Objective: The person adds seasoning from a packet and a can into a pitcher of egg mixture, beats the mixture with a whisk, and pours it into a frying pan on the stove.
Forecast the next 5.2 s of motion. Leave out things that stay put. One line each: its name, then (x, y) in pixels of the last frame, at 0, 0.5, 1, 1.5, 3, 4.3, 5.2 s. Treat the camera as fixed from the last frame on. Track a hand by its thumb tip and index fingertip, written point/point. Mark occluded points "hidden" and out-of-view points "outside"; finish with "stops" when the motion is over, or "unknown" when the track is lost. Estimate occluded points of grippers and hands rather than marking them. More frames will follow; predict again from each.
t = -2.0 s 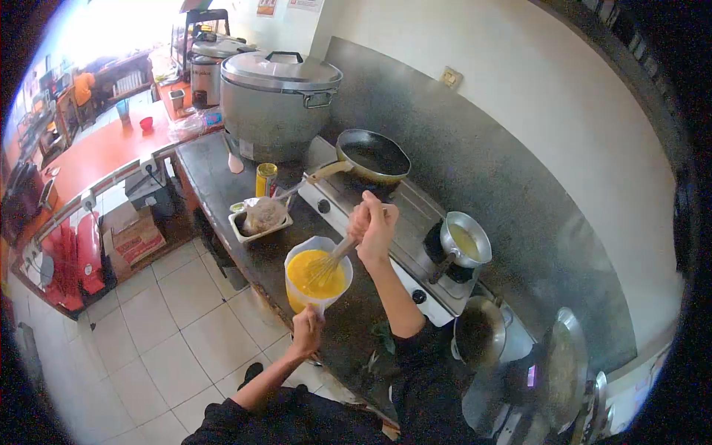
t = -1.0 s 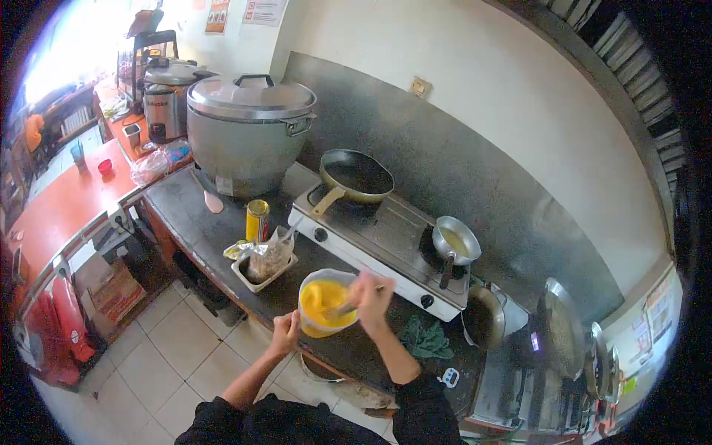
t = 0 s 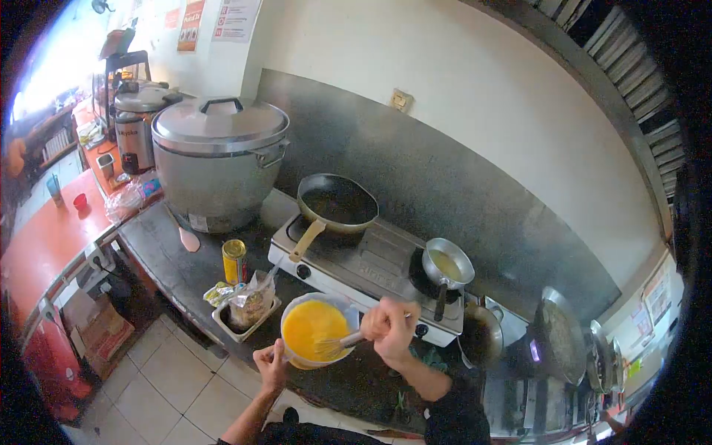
translucent plastic pitcher: (318, 330) (303, 221) (298, 182) (301, 184) (295, 187) (305, 173) (351, 292)
metal whisk: (347, 340) (392, 165) (362, 144) (371, 146) (389, 181) (395, 189) (383, 263)
left hand: (277, 339)/(287, 354) (249, 194)/(236, 205) (275, 148)/(272, 162) (287, 147)/(280, 162) (301, 146)/(287, 160) (280, 145)/(273, 155) (297, 263)/(287, 274)
right hand: (386, 297)/(387, 327) (448, 84)/(450, 116) (410, 105)/(404, 121) (414, 120)/(409, 134) (426, 170)/(418, 183) (441, 219)/(435, 219) (430, 216)/(435, 250)

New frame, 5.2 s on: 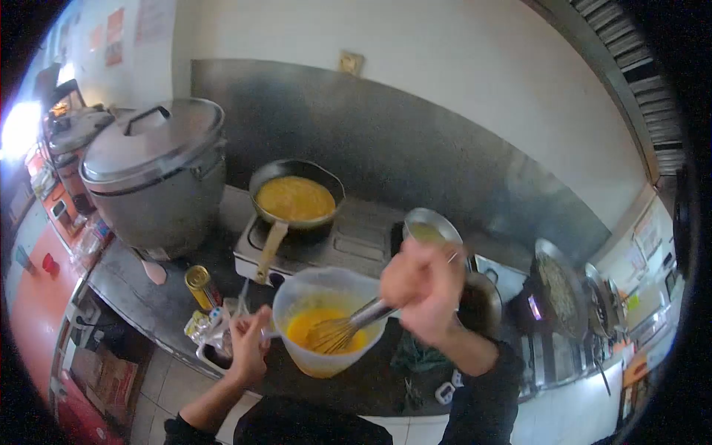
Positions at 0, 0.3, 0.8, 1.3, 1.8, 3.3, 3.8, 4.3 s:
translucent plastic pitcher: (328, 320) (345, 356) (334, 351) (320, 327) (321, 327) (258, 183) (262, 172) (278, 143)
metal whisk: (356, 320) (359, 360) (357, 363) (339, 344) (358, 336) (338, 168) (347, 178) (354, 188)
left hand: (259, 303)/(252, 316) (293, 361)/(292, 371) (287, 354)/(287, 364) (270, 333)/(264, 341) (267, 328)/(260, 336) (272, 133)/(256, 143) (297, 132)/(282, 136) (323, 143)/(304, 143)
right hand: (413, 244)/(424, 287) (376, 348)/(377, 371) (370, 322)/(375, 349) (362, 307)/(367, 338) (355, 287)/(358, 320) (399, 146)/(391, 161) (384, 160)/(376, 180) (390, 185)/(383, 198)

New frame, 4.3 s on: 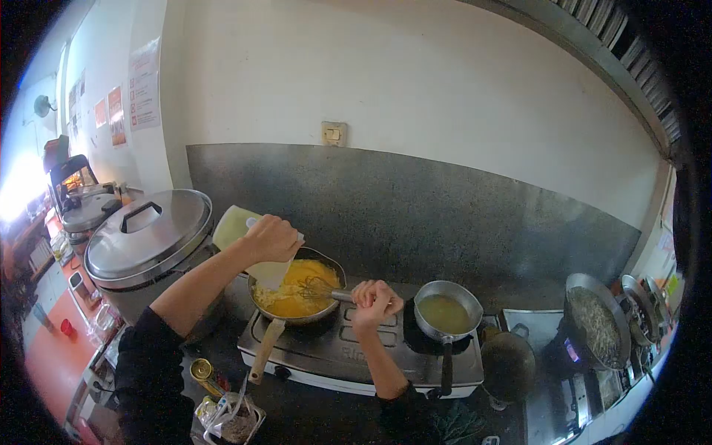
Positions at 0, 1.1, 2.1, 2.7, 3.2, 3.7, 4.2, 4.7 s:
translucent plastic pitcher: (254, 247) (263, 230) (210, 280) (339, 442) (403, 424) (416, 415) (424, 412) (417, 415)
metal whisk: (335, 293) (354, 286) (371, 188) outside (423, 441) (440, 423) (448, 413) (445, 412)
dark green cloth: (457, 423) (457, 423) (457, 423) (457, 423) (457, 423) (463, 426) outside (270, 401)
left hand: (300, 242)/(282, 243) (250, 195)/(239, 211) (152, 312)/(175, 331) outside outside (374, 431)/(378, 440) (391, 437)/(388, 432) outside
right hand: (374, 284)/(369, 299) (419, 279)/(403, 299) (530, 186)/(514, 208) (389, 419)/(394, 444) (474, 425)/(474, 418) (441, 438)/(455, 425) outside (289, 414)/(270, 402)

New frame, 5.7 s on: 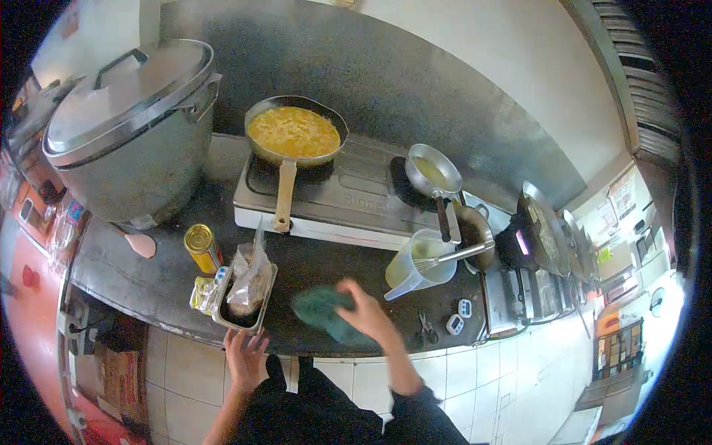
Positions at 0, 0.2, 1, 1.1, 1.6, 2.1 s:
metal whisk: (452, 257) (452, 257) (455, 257) (448, 255) (445, 267) (443, 270)
dark green cloth: (327, 311) (289, 265) (315, 327) (321, 313) (414, 339) (424, 356)
left hand: (242, 334)/(232, 326) (238, 350)/(229, 340) (408, 300)/(394, 280) (406, 285)/(397, 277) (395, 264)/(391, 272) (394, 275)/(391, 279)
right hand: (337, 309)/(341, 289) (305, 271)/(302, 256) (340, 347)/(341, 334) (329, 340)/(326, 329) (421, 343)/(422, 335) (435, 362)/(434, 356)

